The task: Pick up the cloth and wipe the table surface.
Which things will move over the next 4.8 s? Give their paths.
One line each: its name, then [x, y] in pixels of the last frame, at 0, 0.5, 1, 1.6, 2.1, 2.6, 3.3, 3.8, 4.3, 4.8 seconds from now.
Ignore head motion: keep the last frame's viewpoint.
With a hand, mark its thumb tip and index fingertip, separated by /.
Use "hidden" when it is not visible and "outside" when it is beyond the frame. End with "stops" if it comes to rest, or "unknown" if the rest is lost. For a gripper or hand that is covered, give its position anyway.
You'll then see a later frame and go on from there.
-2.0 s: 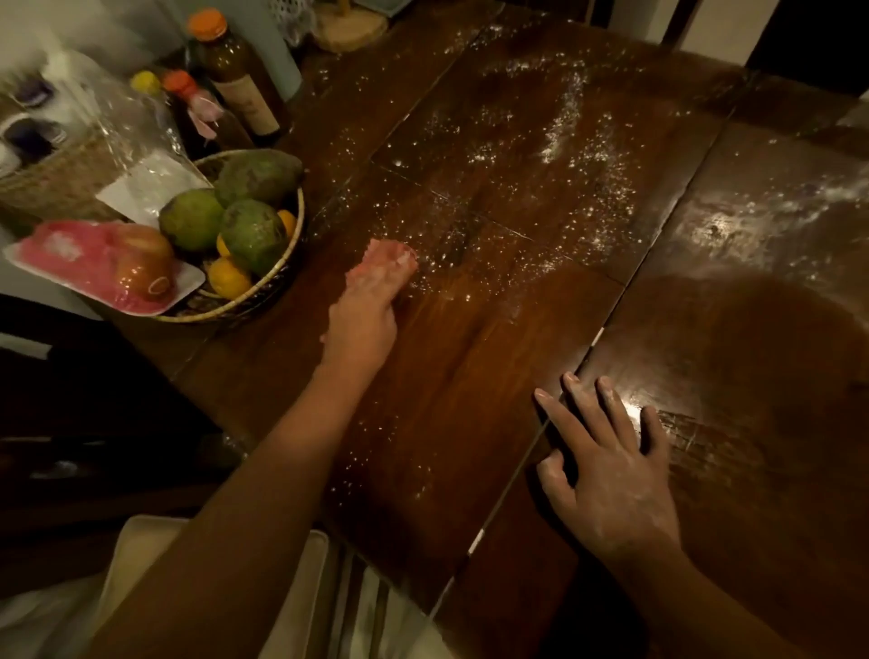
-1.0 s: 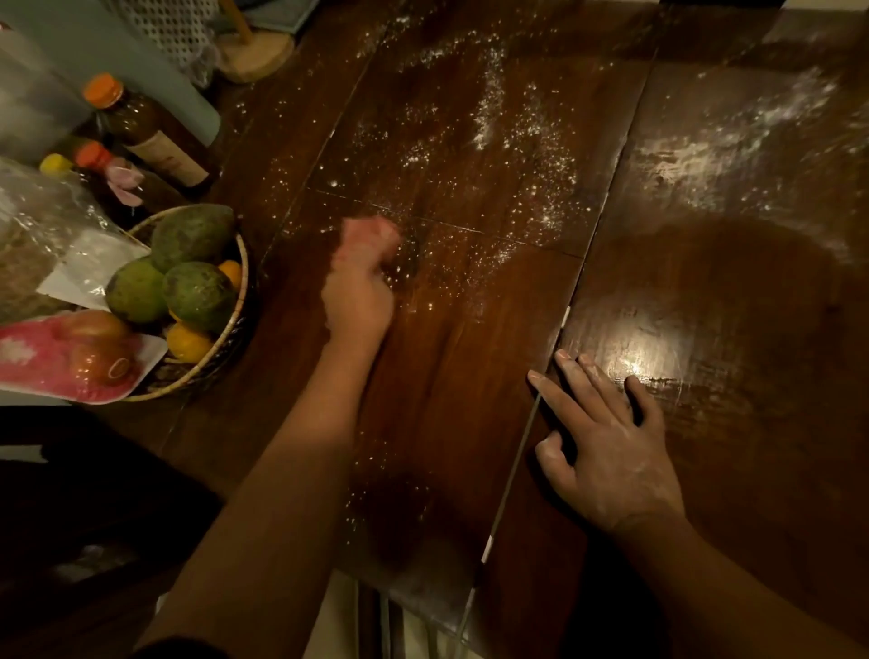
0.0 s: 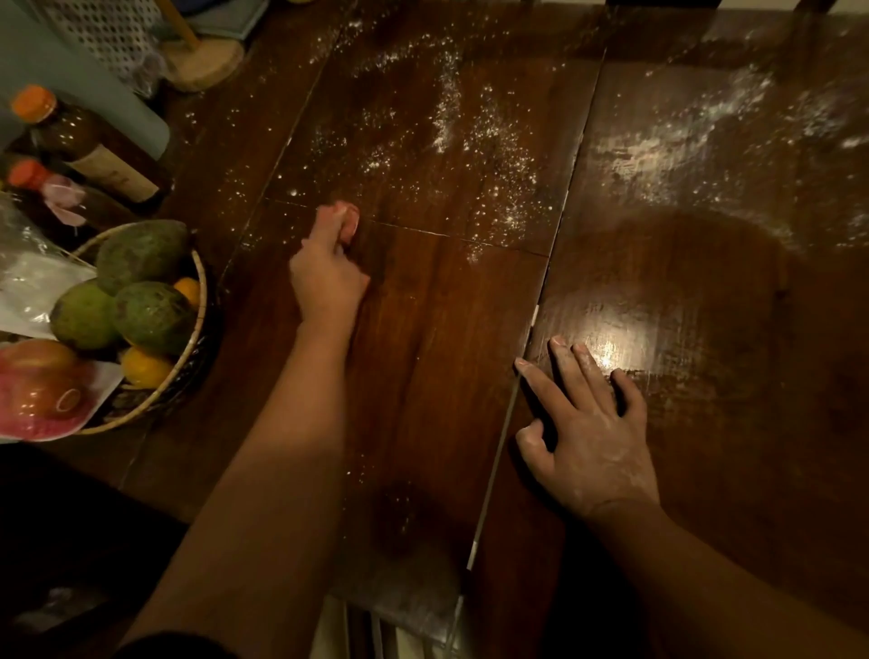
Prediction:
pink-orange cleaning cloth: [335, 228] [397, 233] [433, 260] [240, 382] [383, 501] [213, 479] [127, 450] [199, 425] [173, 459] [167, 463]
left hand: [337, 255]/[347, 214] [371, 269]/[406, 230] [398, 297]/[442, 263] [243, 418]/[261, 374] [394, 534]/[418, 495] [231, 517]/[223, 463] [152, 471]/[154, 435] [217, 411]/[204, 365] [200, 437]/[189, 401] [194, 436]/[186, 396]
right hand: [534, 422]/[527, 360] [535, 419]/[525, 359] [536, 417]/[525, 358] [523, 428]/[522, 359] [515, 436]/[523, 360] [510, 443]/[508, 369] [509, 441]/[507, 370] [514, 438]/[509, 369] [516, 432]/[507, 369] [518, 429]/[507, 370]

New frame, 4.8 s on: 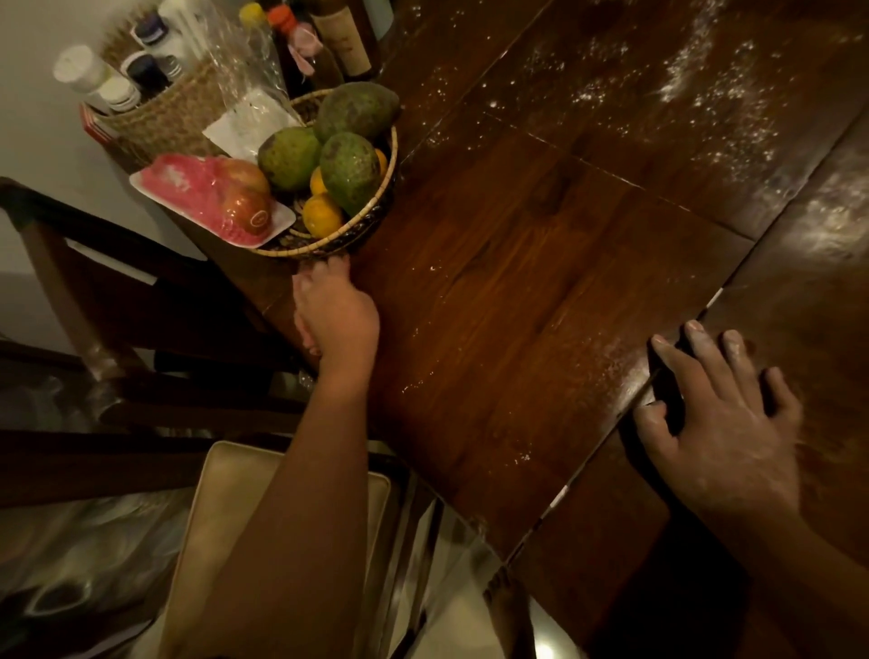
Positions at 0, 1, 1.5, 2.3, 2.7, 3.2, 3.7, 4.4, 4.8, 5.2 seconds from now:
pink-orange cleaning cloth: [308, 307] [424, 291] [474, 530] [656, 565] [488, 474] [691, 519] [830, 594] outside outside outside
left hand: [337, 293]/[339, 257] [440, 326]/[450, 267] [501, 547]/[505, 503] [657, 613]/[739, 547] [495, 506]/[509, 436] [677, 554]/[746, 500] [814, 641]/outside outside outside outside
right hand: [656, 400]/[661, 341] [655, 401]/[660, 340] [835, 551]/[785, 466] outside outside outside outside outside outside outside

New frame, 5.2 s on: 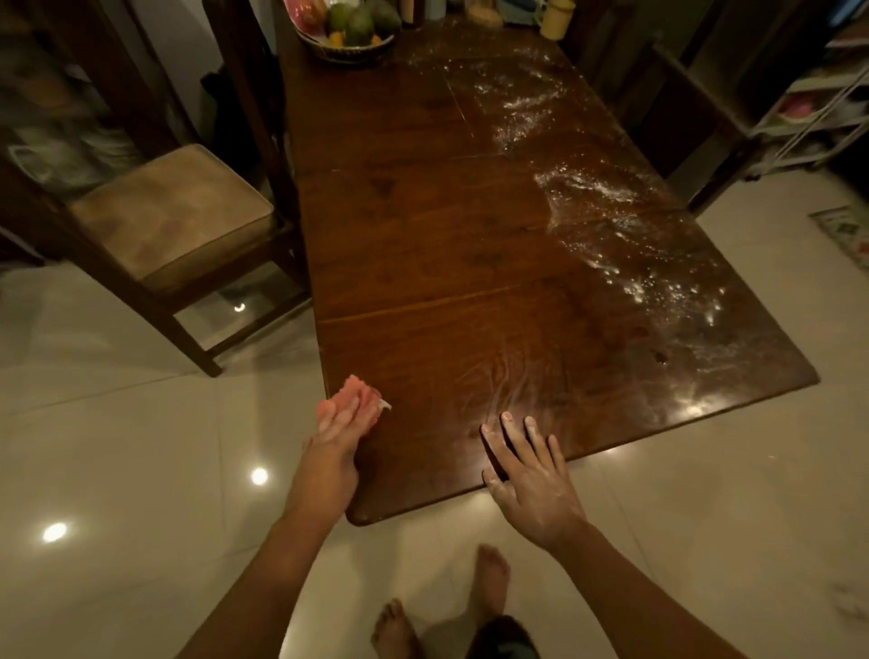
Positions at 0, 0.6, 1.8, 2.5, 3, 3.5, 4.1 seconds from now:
pink-orange cleaning cloth: [350, 408] [535, 398] [769, 332] [729, 323] [554, 244] [566, 211] [526, 173]
left hand: [347, 446]/[379, 397] [549, 415]/[579, 383] [794, 360]/[816, 352] [727, 341]/[762, 351] [565, 256]/[577, 239] [567, 225]/[587, 207] [530, 182]/[537, 162]
right hand: [490, 469]/[488, 423] [663, 435]/[647, 403] [824, 414]/[823, 387] [779, 367]/[773, 354] [704, 330]/[711, 307] stops

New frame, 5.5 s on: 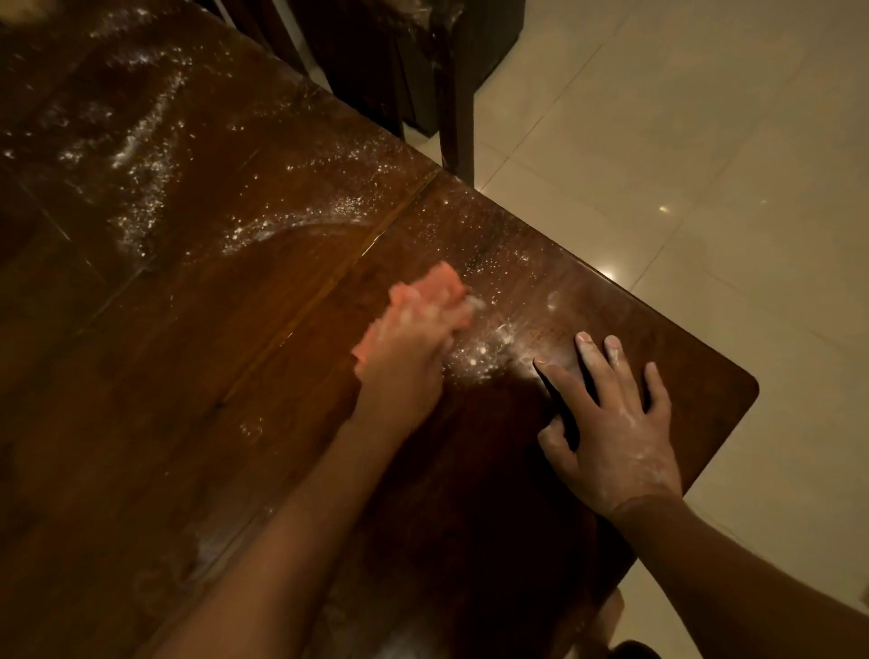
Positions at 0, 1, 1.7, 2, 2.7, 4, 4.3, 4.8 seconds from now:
pink-orange cleaning cloth: [414, 312] [429, 354] [488, 292] [464, 250] [513, 465] [423, 252] [357, 232] [403, 277]
left hand: [441, 340]/[477, 303] [454, 379]/[469, 344] [503, 331]/[519, 303] [493, 267]/[497, 247] [545, 478]/[536, 423] [464, 271]/[441, 223] [398, 215]/[355, 193] [423, 252]/[372, 230]
right hand: [556, 423]/[548, 363] [560, 420]/[548, 363] [560, 417]/[546, 357] [559, 417]/[547, 358] [646, 415]/[590, 385] [411, 80]/[380, 81] [421, 77]/[428, 96] [453, 40]/[449, 65]

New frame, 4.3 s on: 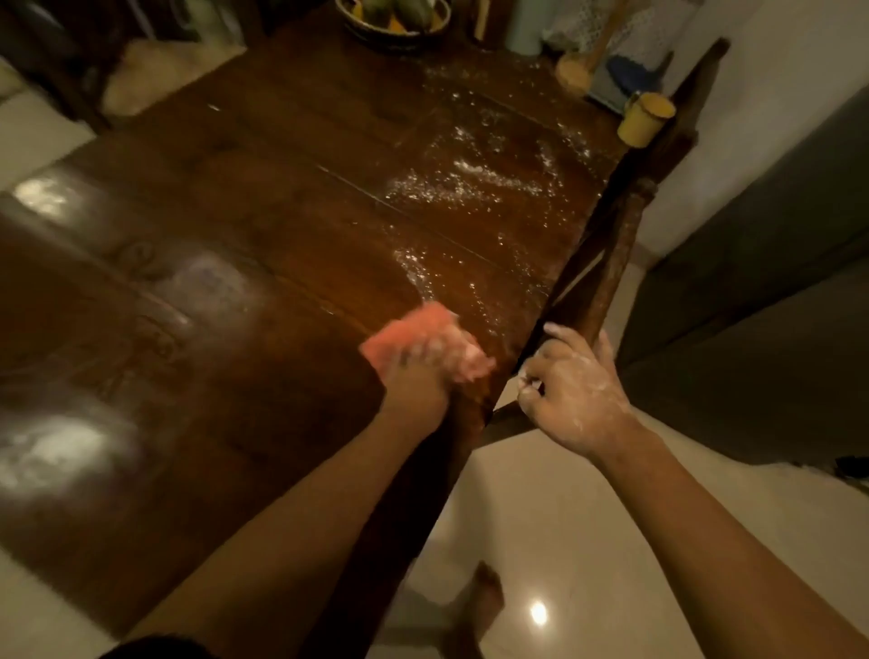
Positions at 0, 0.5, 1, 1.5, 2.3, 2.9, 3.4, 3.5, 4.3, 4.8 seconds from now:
pink-orange cleaning cloth: [425, 348] [381, 394] [486, 300] [507, 292] [496, 273] [441, 275] [432, 248] [411, 250] [359, 164] [307, 168]
left hand: [446, 379]/[458, 340] [409, 407]/[421, 361] [503, 335]/[523, 298] [513, 328]/[540, 303] [498, 301]/[521, 284] [449, 303]/[476, 274] [424, 272]/[464, 249] [413, 273]/[444, 250] [378, 175]/[384, 153] [318, 190]/[333, 164]
right hand: [520, 383]/[516, 390] [529, 406]/[534, 404] [581, 282]/[572, 290] [571, 259]/[560, 246] [577, 232]/[564, 226] [559, 240]/[549, 228] [560, 237]/[552, 239] [559, 235]/[552, 234] [450, 280]/[455, 251] [452, 277]/[454, 249]

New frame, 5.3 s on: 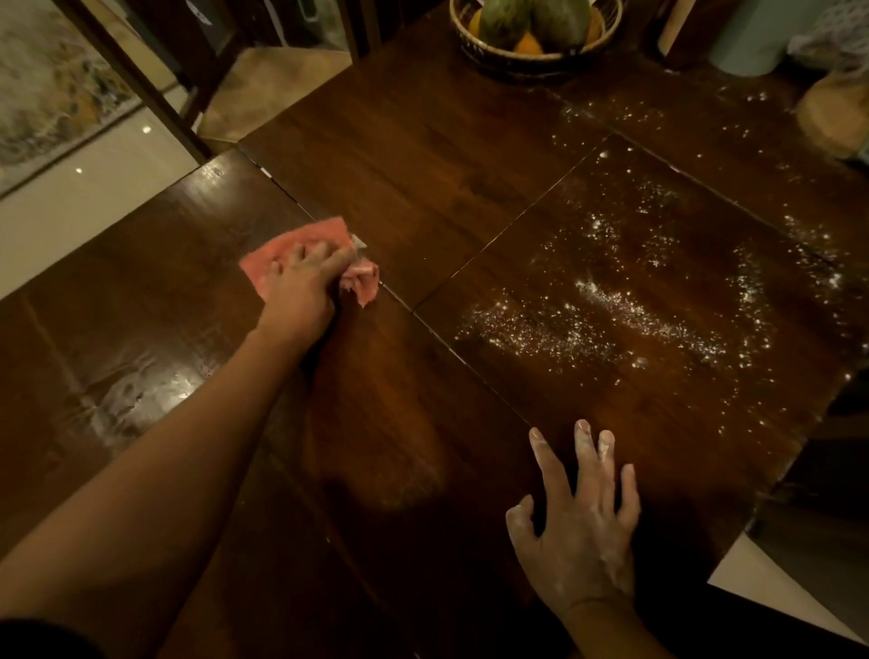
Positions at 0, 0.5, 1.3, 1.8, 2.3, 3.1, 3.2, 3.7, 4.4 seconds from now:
pink-orange cleaning cloth: [310, 262] [316, 261] [333, 271] [296, 255] [362, 335] [201, 599] [268, 602] outside [683, 440]
left hand: [330, 283]/[349, 250] [325, 278]/[349, 243] [344, 291]/[378, 259] [322, 274]/[326, 232] [361, 373]/[398, 330] [245, 643]/[220, 563] [325, 648]/[304, 557] outside/[295, 590] [706, 481]/[752, 412]
right hand: [530, 502]/[544, 435] [532, 502]/[544, 436] [533, 501]/[546, 437] [533, 500]/[544, 437] [534, 499]/[545, 436] [534, 499]/[546, 436] [534, 497]/[545, 434] [528, 522]/[517, 451] outside

